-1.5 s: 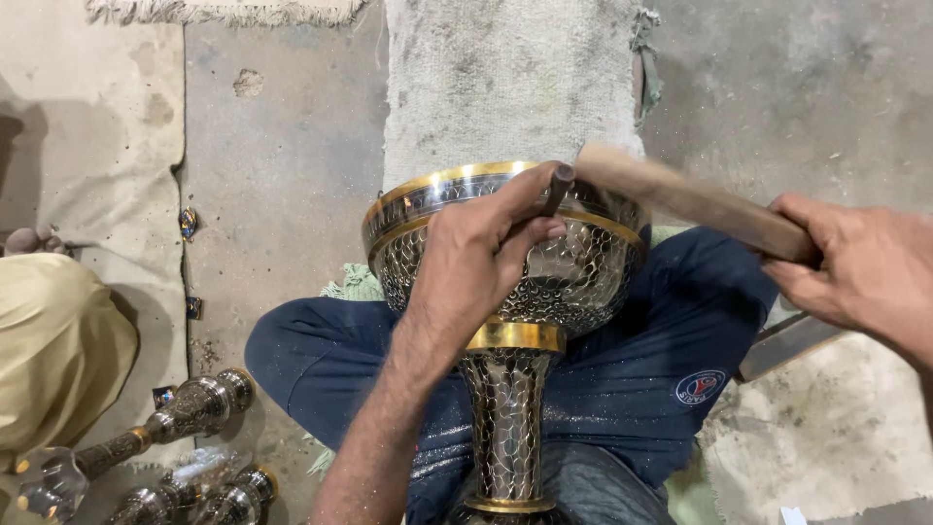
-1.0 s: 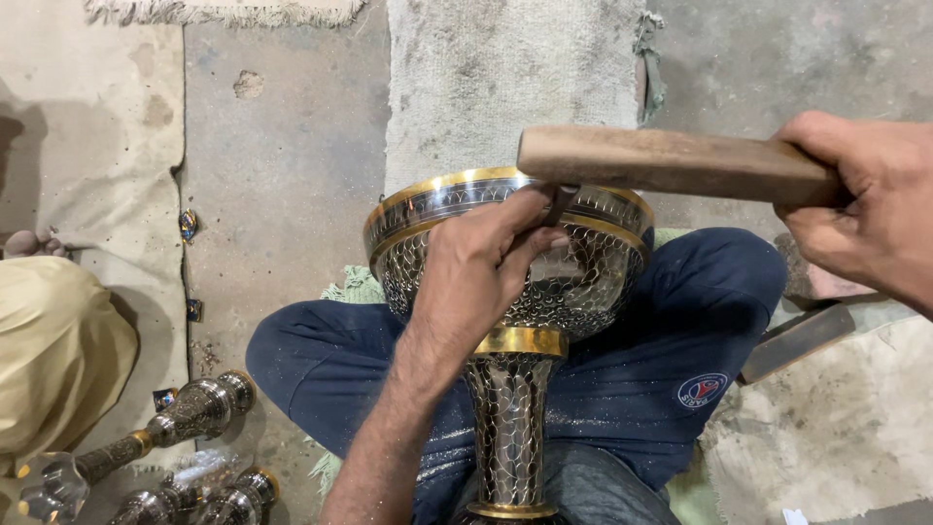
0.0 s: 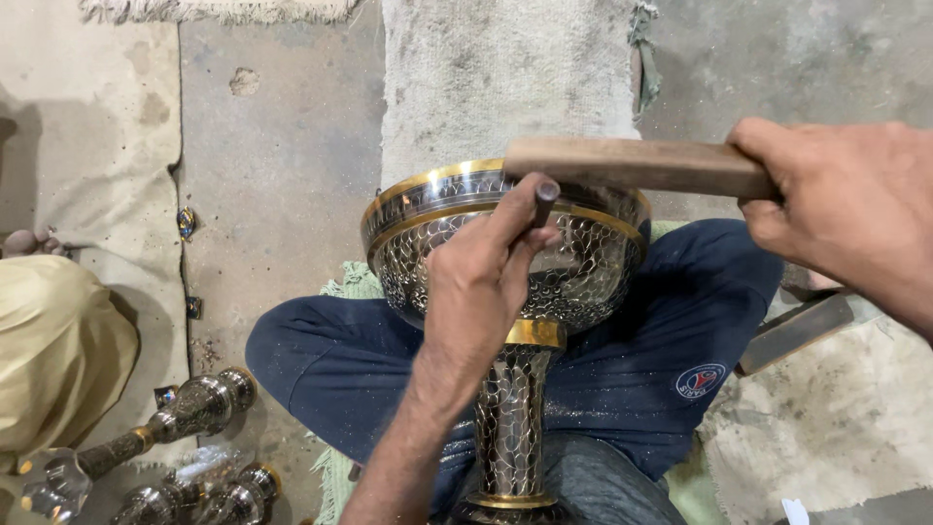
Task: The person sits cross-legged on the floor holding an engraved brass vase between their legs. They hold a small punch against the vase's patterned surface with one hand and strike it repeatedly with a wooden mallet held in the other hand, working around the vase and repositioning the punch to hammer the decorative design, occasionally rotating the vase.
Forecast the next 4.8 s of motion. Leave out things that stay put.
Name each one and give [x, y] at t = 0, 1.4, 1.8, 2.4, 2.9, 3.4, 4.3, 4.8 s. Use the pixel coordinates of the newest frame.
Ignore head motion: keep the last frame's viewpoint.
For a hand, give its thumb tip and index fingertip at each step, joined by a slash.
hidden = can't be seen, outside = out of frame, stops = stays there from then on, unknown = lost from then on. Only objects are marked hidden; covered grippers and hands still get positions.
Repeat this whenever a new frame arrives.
small metal punch: [544, 203] [512, 217] [510, 217] [505, 218] [497, 229] [496, 250] stops
wooden mallet stick: [644, 166] [641, 107] [617, 120] [598, 173] [574, 174] [571, 190] [567, 172] [564, 214]
left hand: [538, 224]/[538, 184] [502, 232]/[506, 204] [504, 235]/[509, 215] [500, 233]/[502, 211] [495, 245]/[494, 218] [509, 262]/[493, 228] [497, 260]/[491, 237] [495, 259]/[493, 236]
right hand: [748, 197]/[744, 178] [684, 189]/[690, 173] [687, 191]/[676, 162] [710, 204]/[696, 163] [685, 199]/[669, 164] [678, 215]/[679, 193] [646, 228]/[655, 202] [677, 219]/[662, 186]

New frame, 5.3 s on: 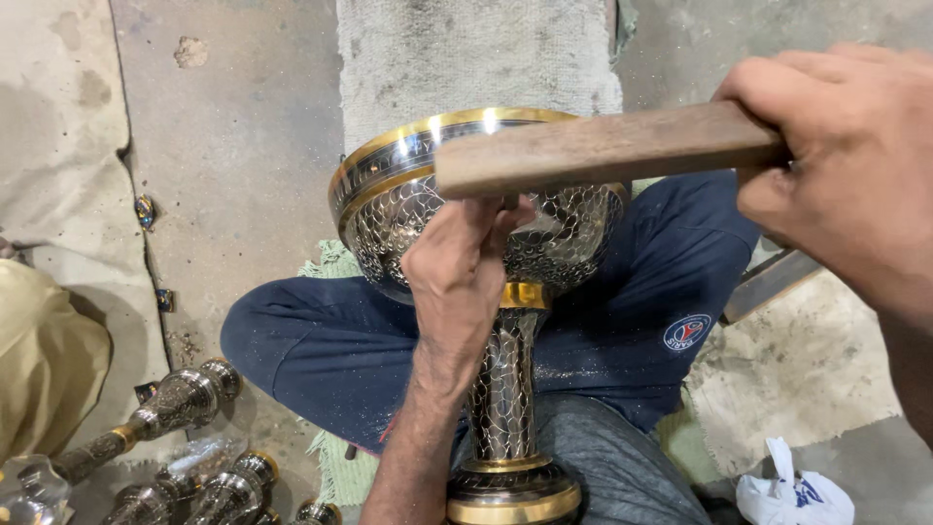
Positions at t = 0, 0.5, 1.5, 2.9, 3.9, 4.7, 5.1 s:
small metal punch: [509, 203] [498, 227] [506, 270] hidden [504, 222] [568, 172] [619, 264]
wooden mallet stick: [612, 150] [646, 158] [525, 222] [606, 213] [523, 93] [793, 269] [651, 255]
left hand: [493, 205]/[504, 187] [518, 225]/[509, 204] [520, 242]/[525, 244] [518, 235]/[523, 232] [540, 220]/[525, 211] [565, 213]/[581, 148] [595, 277]/[626, 253]
right hand: [752, 145]/[737, 113] [700, 254]/[717, 170] [739, 239]/[727, 205] [769, 224]/[761, 187] [727, 180]/[729, 101] [671, 298]/[698, 290] [645, 339]/[656, 322]

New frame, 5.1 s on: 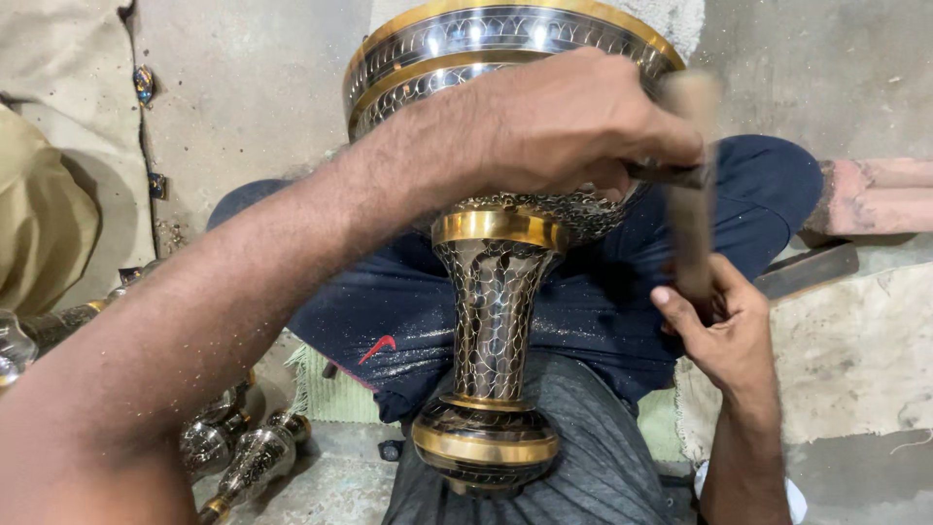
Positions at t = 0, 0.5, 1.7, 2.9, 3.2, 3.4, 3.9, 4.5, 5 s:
small metal punch: [668, 175] [649, 189] [662, 164] [665, 166] [671, 154] [671, 170] [670, 183] [697, 169] [702, 169]
wooden mallet stick: [691, 197] [801, 229] [834, 260] [764, 176] [779, 168] [715, 179] [730, 220] [864, 247] [792, 205]
left hand: [633, 190]/[681, 161] [610, 202]/[663, 175] [629, 181]/[675, 147] [625, 182]/[681, 148] [632, 182]/[681, 140] [636, 192]/[693, 159] [638, 203]/[689, 172] [662, 187]/[715, 152] [663, 189]/[721, 158]
right hand: [659, 292]/[677, 275] [668, 280]/[725, 257] [692, 260]/[721, 254] [688, 247]/[711, 232] [683, 259]/[708, 251] [676, 268]/[700, 244] [689, 267]/[713, 268] [714, 260]/[735, 259] [705, 248]/[726, 245]

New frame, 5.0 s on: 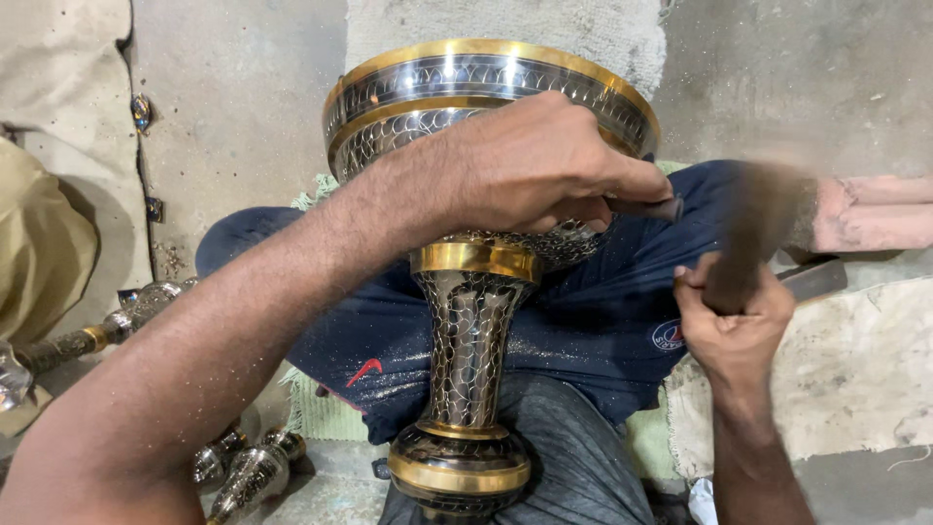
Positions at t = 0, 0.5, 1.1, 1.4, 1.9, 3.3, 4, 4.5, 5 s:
small metal punch: [646, 207] [640, 209] [639, 157] [645, 170] [649, 176] hidden [632, 147] [633, 121] [627, 132]
wooden mallet stick: [754, 233] [714, 210] [709, 172] [698, 162] [911, 209] [695, 135] outside [694, 118] [702, 113]
left hand: [609, 226]/[664, 197] [604, 230]/[659, 197] [607, 183]/[665, 136] [604, 188]/[650, 152] [603, 192]/[651, 156] [582, 161]/[643, 122] [580, 180]/[622, 130] [606, 160]/[637, 85] [599, 160]/[619, 133]
right hand: [671, 275]/[690, 274] [673, 262]/[693, 271] [674, 268]/[702, 248] [702, 252]/[718, 228] [765, 228]/[783, 232] [800, 182]/[806, 158] [806, 187]/[812, 150] [789, 180]/[799, 147] [830, 181]/[823, 144]

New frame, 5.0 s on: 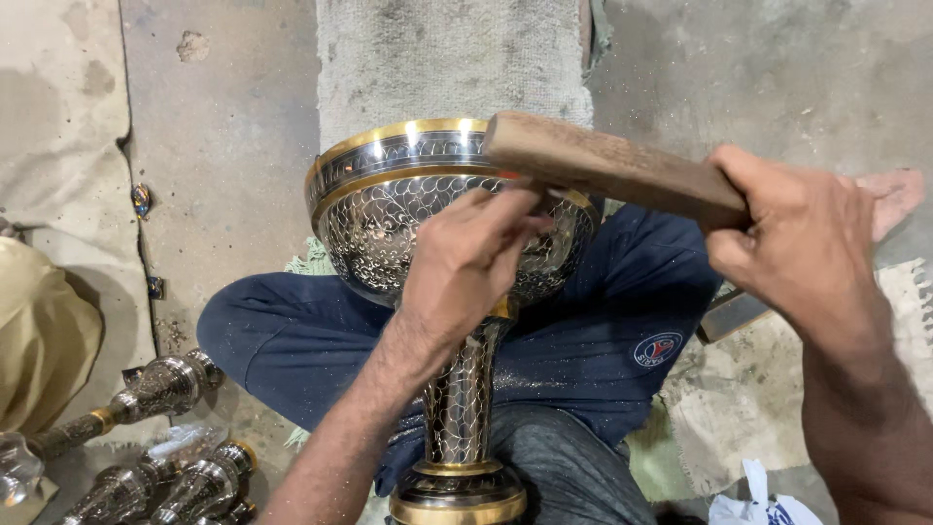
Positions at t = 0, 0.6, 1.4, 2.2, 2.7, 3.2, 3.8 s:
small metal punch: [548, 200] [533, 184] [534, 173] [534, 174] [361, 159] [395, 158] [486, 199]
wooden mallet stick: [618, 169] [594, 146] [599, 118] [664, 73] [713, 74] [755, 159] [615, 174]
left hand: [531, 222]/[540, 203] [516, 197]/[528, 161] [528, 202]/[532, 150] [515, 206]/[521, 157] [404, 173]/[394, 147] [422, 185]/[403, 144] [485, 217]/[483, 171]
right hand: [728, 215]/[715, 186] [718, 162]/[711, 138] [686, 146]/[684, 141] [690, 154]/[674, 135] [699, 167]/[712, 155] [640, 262]/[655, 249] [667, 266]/[673, 246]

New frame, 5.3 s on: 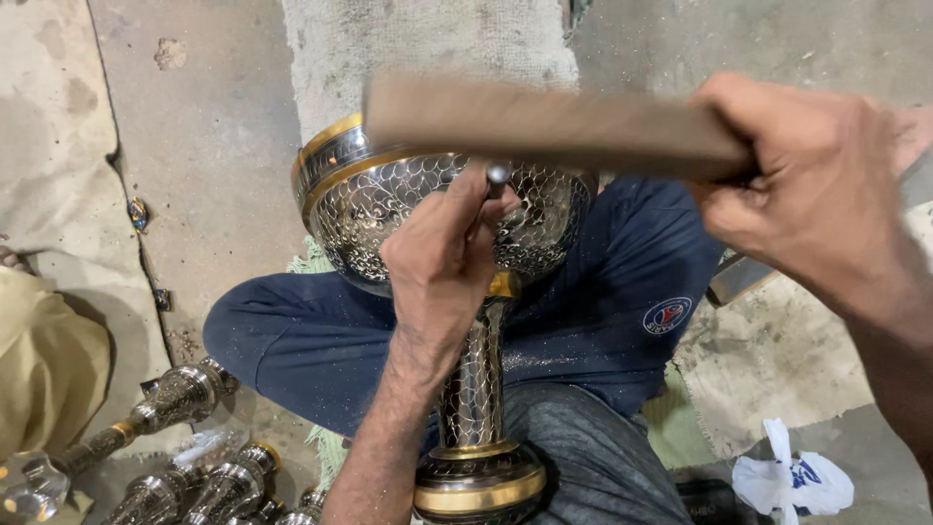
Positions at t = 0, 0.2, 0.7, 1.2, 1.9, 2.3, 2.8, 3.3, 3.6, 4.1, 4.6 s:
small metal punch: [497, 179] [498, 177] [499, 178] [499, 179] [415, 80] [548, 193] [556, 201] [558, 206] stops
wooden mallet stick: [561, 127] [568, 112] [553, 157] [577, 94] [775, 117] [657, 215] [677, 204] [695, 220] [686, 205] [770, 227] [673, 200]
left hand: [492, 200]/[483, 145] [498, 201]/[482, 149] [482, 199]/[494, 161] [484, 203]/[495, 161] [434, 148]/[422, 81] [529, 207]/[558, 180] [528, 224]/[555, 189] [532, 231]/[566, 194] [535, 235]/[569, 197] [534, 231]/[566, 199] [542, 219]/[569, 196]
right hand: [705, 158]/[706, 133] [711, 150]/[708, 143] [699, 161]/[690, 140] [664, 150]/[661, 142] [673, 215]/[696, 219] [606, 306]/[619, 294] [605, 286]/[630, 253] [616, 273]/[636, 263] [623, 271]/[641, 267] [619, 272]/[640, 270] [635, 261]/[657, 263]

